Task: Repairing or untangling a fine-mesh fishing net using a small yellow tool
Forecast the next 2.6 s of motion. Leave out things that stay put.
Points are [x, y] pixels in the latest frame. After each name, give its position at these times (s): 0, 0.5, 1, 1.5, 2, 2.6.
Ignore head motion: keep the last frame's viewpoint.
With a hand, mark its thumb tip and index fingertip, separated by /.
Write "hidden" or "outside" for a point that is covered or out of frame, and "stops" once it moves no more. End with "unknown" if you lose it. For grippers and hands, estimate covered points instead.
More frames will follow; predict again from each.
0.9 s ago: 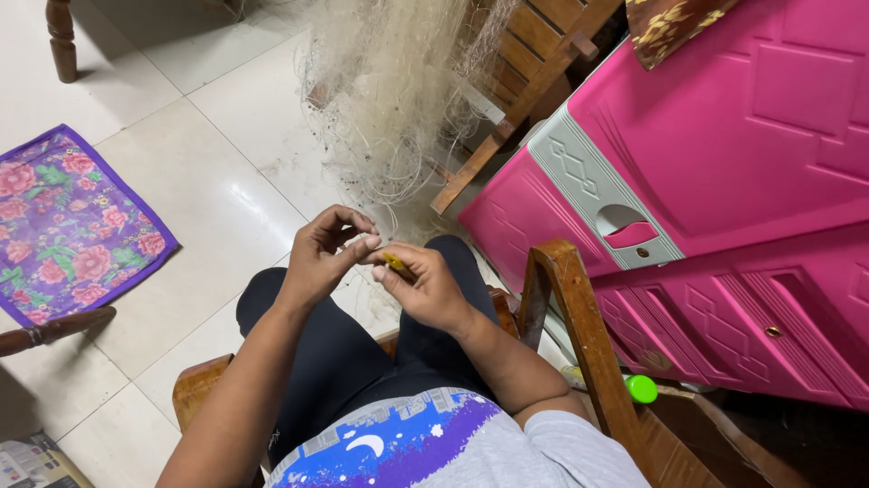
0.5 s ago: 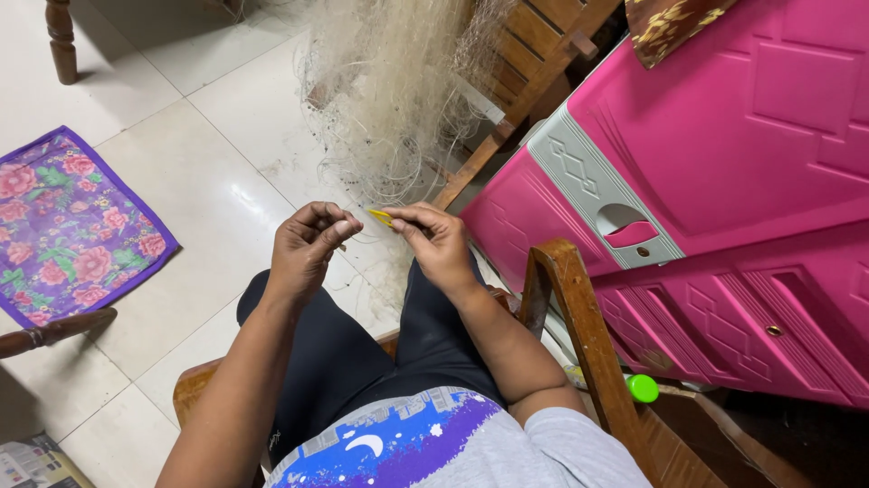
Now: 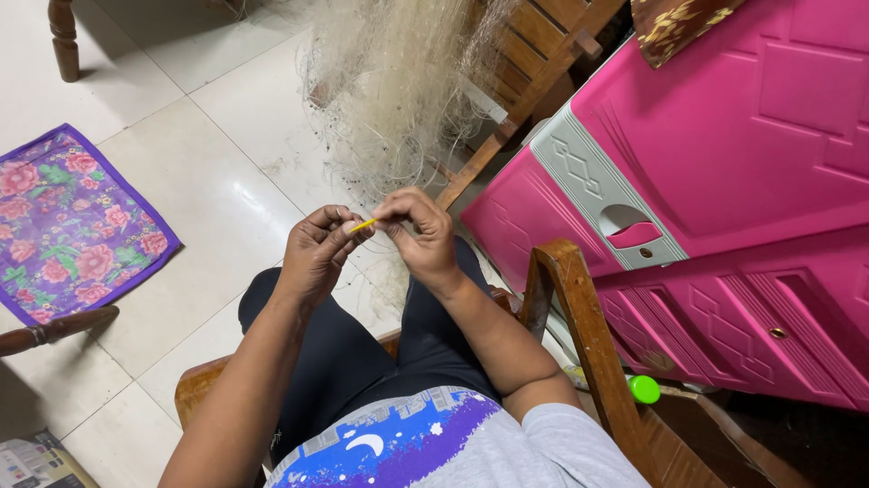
small yellow netting needle: [369, 224] [436, 279] [432, 240] [430, 254] [411, 268] [387, 281]
left hand: [356, 222]/[351, 217] [340, 215]/[333, 211] [347, 218]/[338, 215] [337, 213]/[332, 207] [344, 210]/[345, 209] [355, 222]/[338, 216]
right hand: [373, 218]/[376, 216] [440, 282]/[453, 277] [419, 238]/[413, 234] [400, 255]/[395, 248] [385, 277]/[382, 268] [381, 264]/[372, 249]

